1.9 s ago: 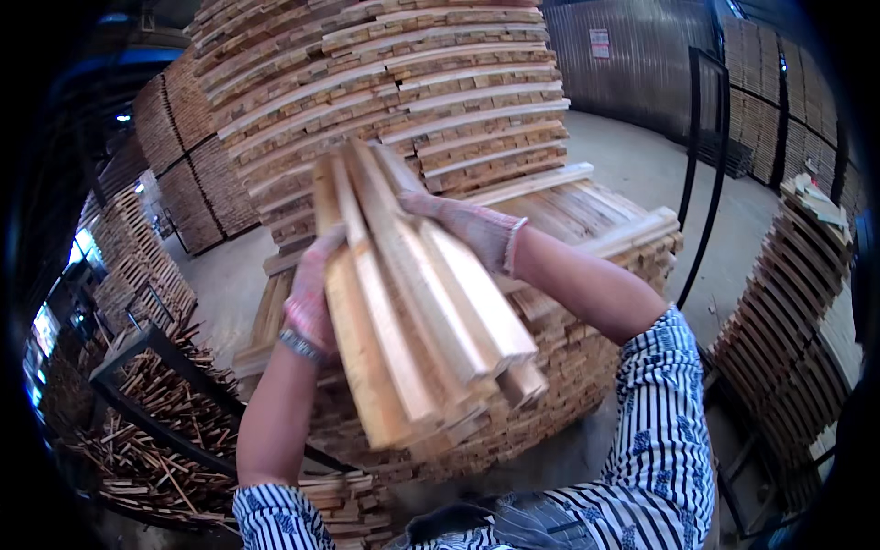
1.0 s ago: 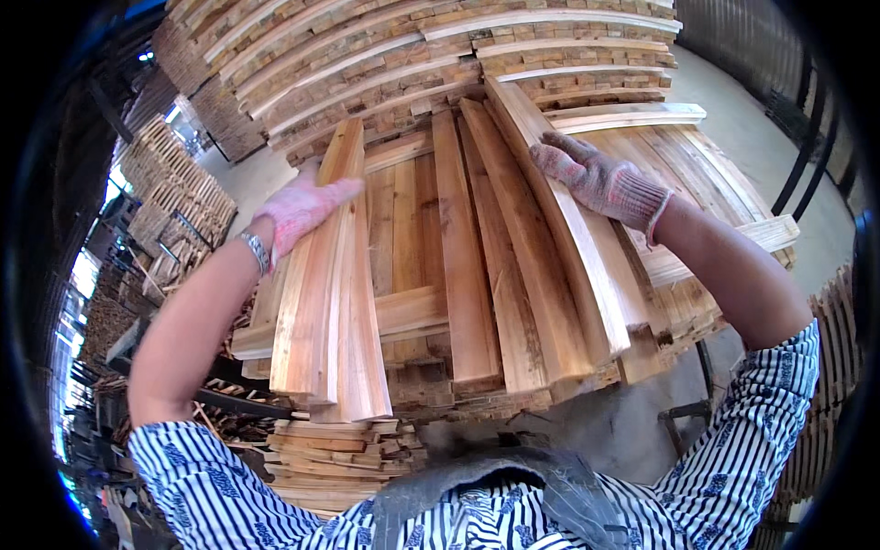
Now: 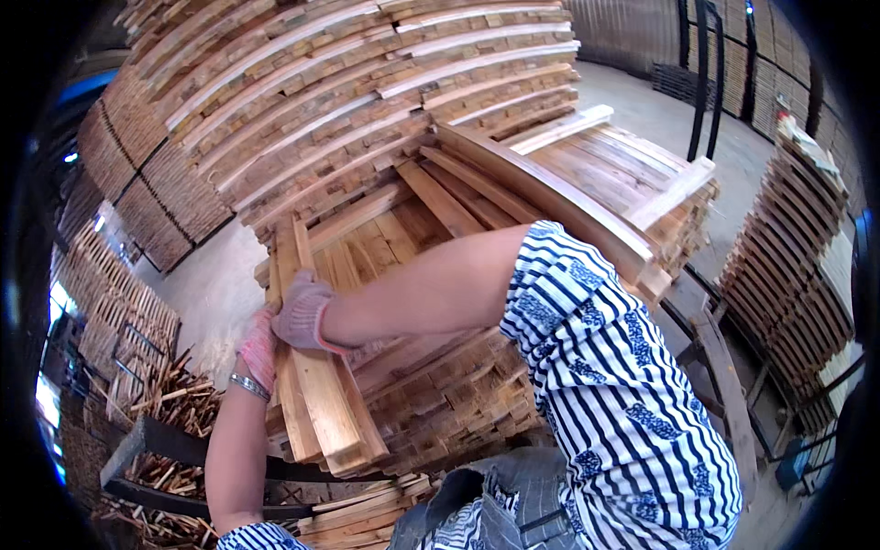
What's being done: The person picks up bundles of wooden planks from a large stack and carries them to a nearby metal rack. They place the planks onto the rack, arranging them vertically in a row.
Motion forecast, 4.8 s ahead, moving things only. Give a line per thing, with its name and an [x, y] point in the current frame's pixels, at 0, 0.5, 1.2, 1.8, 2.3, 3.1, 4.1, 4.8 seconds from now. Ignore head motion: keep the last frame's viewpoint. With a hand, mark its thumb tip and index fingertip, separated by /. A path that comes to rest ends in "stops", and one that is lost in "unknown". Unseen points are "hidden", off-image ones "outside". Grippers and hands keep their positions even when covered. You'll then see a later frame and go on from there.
bundle of wooden planks: [314, 344] [309, 350] [312, 352] [324, 344] [308, 351] [275, 359] [285, 355] [285, 355]
pair of wooden planks: [461, 220] [477, 262] [452, 239] [418, 294] [341, 341] [287, 360] [298, 348] [298, 348]
wooden plank: [543, 192] [543, 192] [543, 192] [543, 192] [543, 192] [543, 192] [458, 232] [382, 313]
left hand: [280, 296]/[294, 293] [275, 299]/[291, 301] [286, 298]/[292, 303] [290, 292]/[305, 297] [284, 307]/[295, 314] [253, 319]/[246, 321] [293, 312]/[276, 298] [277, 320]/[267, 297]
right hand: [295, 329]/[294, 284] [447, 250]/[430, 213] [435, 222]/[422, 198] [419, 274]/[399, 257] [310, 307]/[314, 292] [273, 341]/[272, 313] [419, 187]/[423, 200] [323, 290]/[338, 273]

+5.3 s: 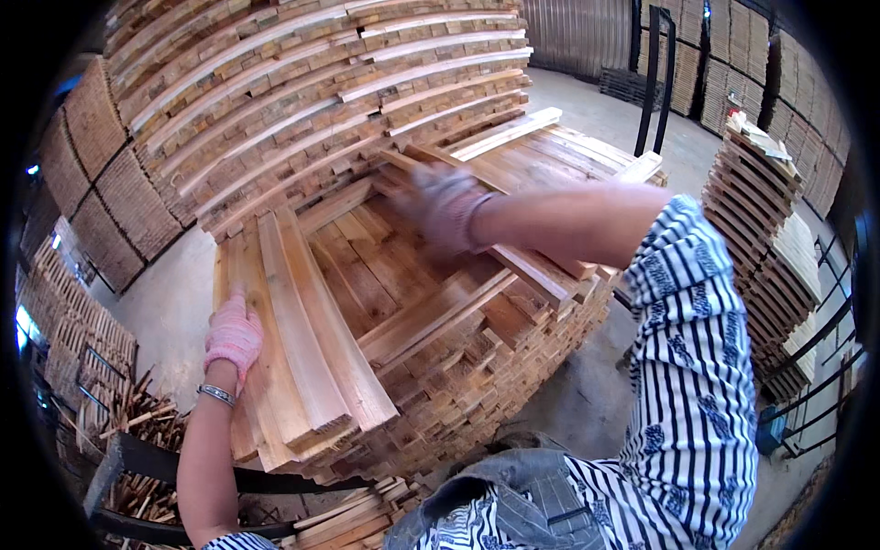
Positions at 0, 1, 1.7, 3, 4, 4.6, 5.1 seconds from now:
wooden plank: [488, 227] [405, 256] [373, 274] [365, 299] hidden hidden hidden
wooden plank: hidden [433, 177] [433, 177] [389, 282] hidden hidden hidden
left hand: [247, 313]/[237, 287] [254, 319]/[245, 306] [250, 313]/[241, 297] [258, 311]/[252, 298] [489, 456]/[435, 436] outside outside
right hand: [427, 242]/[415, 189] [340, 217]/[350, 238] [335, 256]/[318, 249] [345, 251]/[361, 246] [438, 428]/[393, 412] [473, 497]/[485, 498] [428, 532]/[418, 527]

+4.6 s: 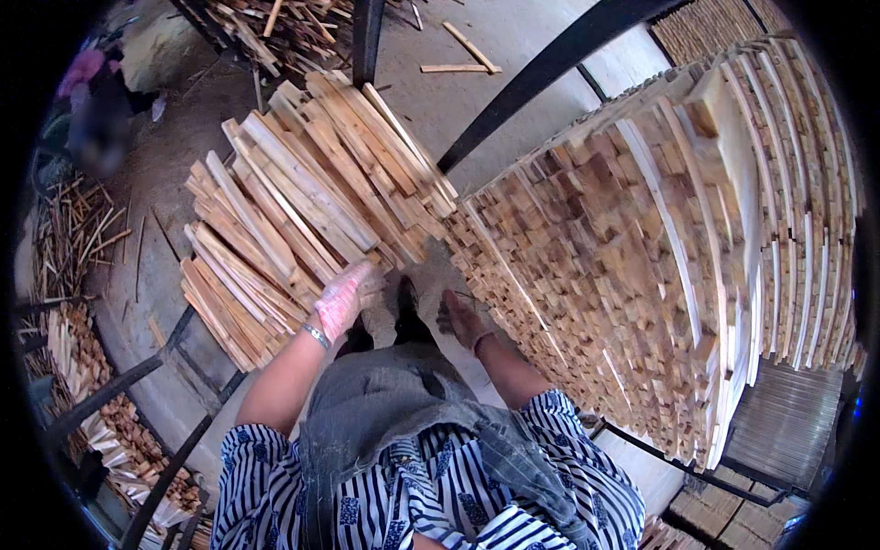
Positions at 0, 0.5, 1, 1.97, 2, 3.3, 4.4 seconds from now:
bundle of wooden planks: [289, 206] [289, 206] [304, 217] [276, 211] [275, 212] [180, 180] [741, 441]
left hand: [366, 265]/[376, 264] [255, 247]/[247, 255] [273, 239]/[271, 249] [263, 262]/[272, 262] [265, 263]/[274, 264] [182, 323]/[191, 285] [791, 424]/[779, 400]
right hand: [446, 294]/[438, 305] [406, 247]/[408, 234] [375, 255]/[379, 263] [306, 245]/[330, 236] [307, 241]/[330, 232] [331, 235]/[299, 236] [765, 438]/[759, 411]

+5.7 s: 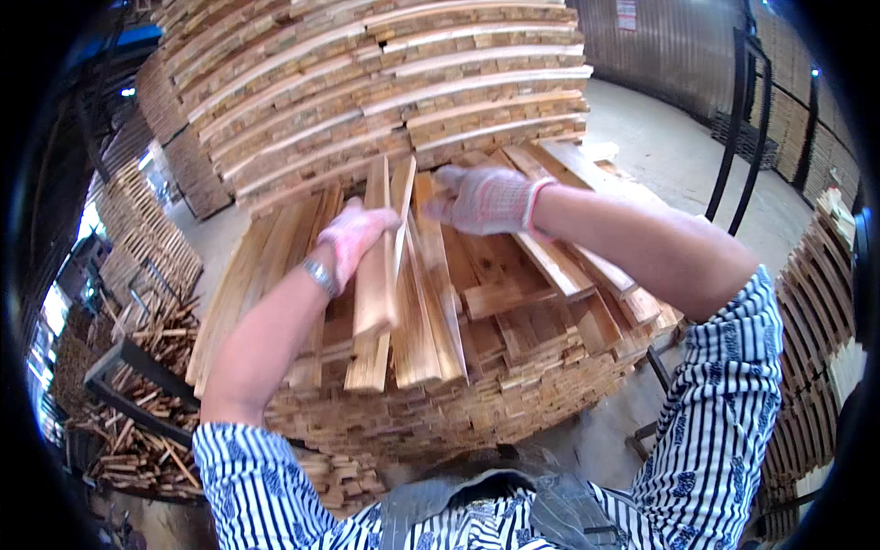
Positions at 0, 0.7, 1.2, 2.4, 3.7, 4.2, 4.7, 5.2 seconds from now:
bundle of wooden planks: [413, 268] [404, 287] [406, 289] [476, 264] [373, 276] [367, 279] [367, 279] [370, 293]
left hand: [396, 222]/[374, 214] [367, 274]/[356, 247] [388, 240]/[373, 227] [362, 260]/[349, 220] [330, 250]/[323, 237] stops
right hand: [429, 204]/[446, 170] [396, 255]/[448, 226] [395, 254]/[422, 231] [454, 255]/[450, 250] [378, 233]/[394, 224] [509, 201]/[506, 176] [430, 264]/[450, 218] [368, 268]/[388, 250]

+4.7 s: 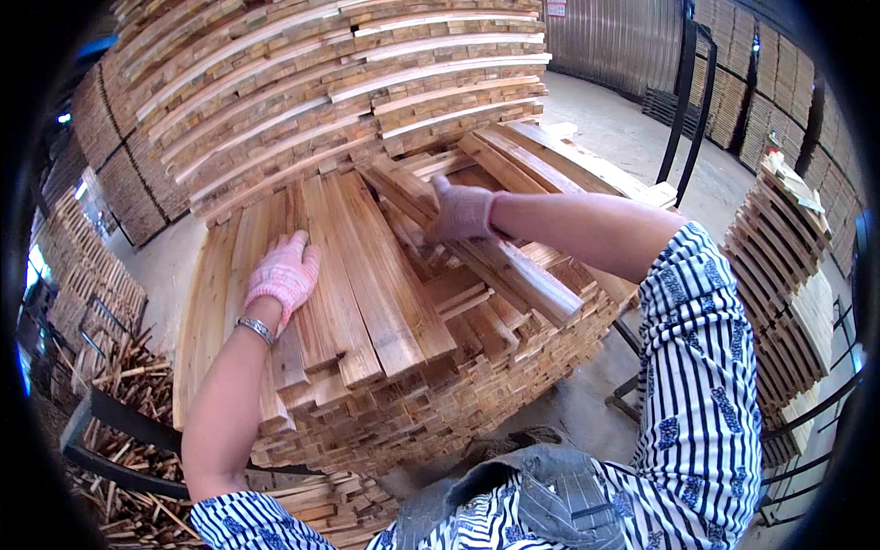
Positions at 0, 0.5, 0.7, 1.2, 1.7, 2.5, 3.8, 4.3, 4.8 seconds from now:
bundle of wooden planks: [357, 275] [359, 289] [368, 279] [399, 262] stops
pair of wooden planks: [577, 165] [577, 165] [577, 165] [577, 165] [577, 165] hidden [566, 183] [499, 210] [506, 186]
right hand: [425, 248]/[432, 200] [355, 261]/[370, 240] [381, 219]/[386, 204] [436, 197]/[445, 171] [439, 187]/[431, 181] [514, 167]/[512, 163] [526, 173]/[541, 150] [469, 184]/[469, 185] [459, 175]/[476, 162]

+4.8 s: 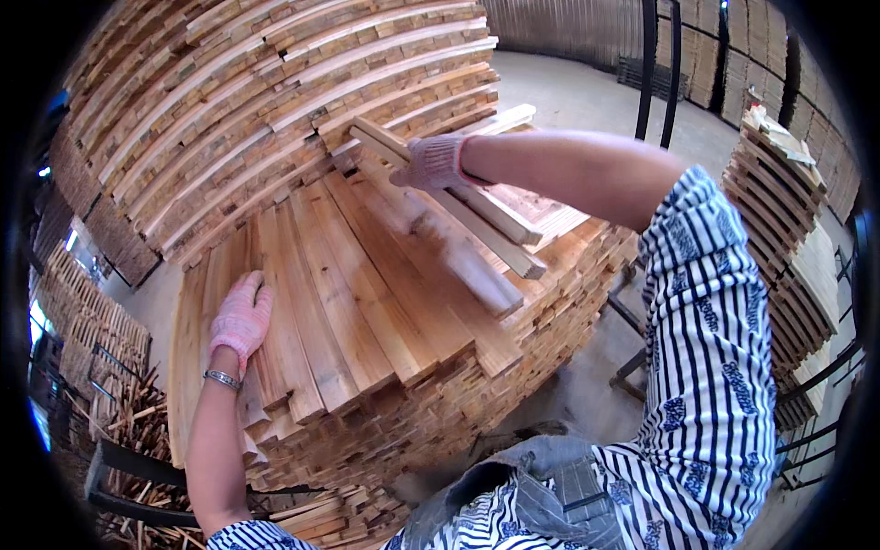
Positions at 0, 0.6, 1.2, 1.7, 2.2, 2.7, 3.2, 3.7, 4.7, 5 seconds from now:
pair of wooden planks: [447, 192] [436, 219] [436, 245] [415, 251] [367, 249] hidden hidden hidden hidden hidden
left hand: [266, 290]/[258, 276] [263, 295]/[253, 281] [261, 284]/[256, 272] [269, 283]/[261, 270] [373, 401]/[316, 362] [491, 488]/[470, 471] outside outside outside outside
right hand: [395, 190]/[415, 171] [401, 207]/[417, 215] [401, 235]/[414, 227] [436, 311]/[438, 270] [370, 381]/[353, 342] [385, 382]/[369, 349] [442, 514]/[442, 508] [356, 511]/[367, 496] [386, 537]/[390, 529] outside/[375, 542]

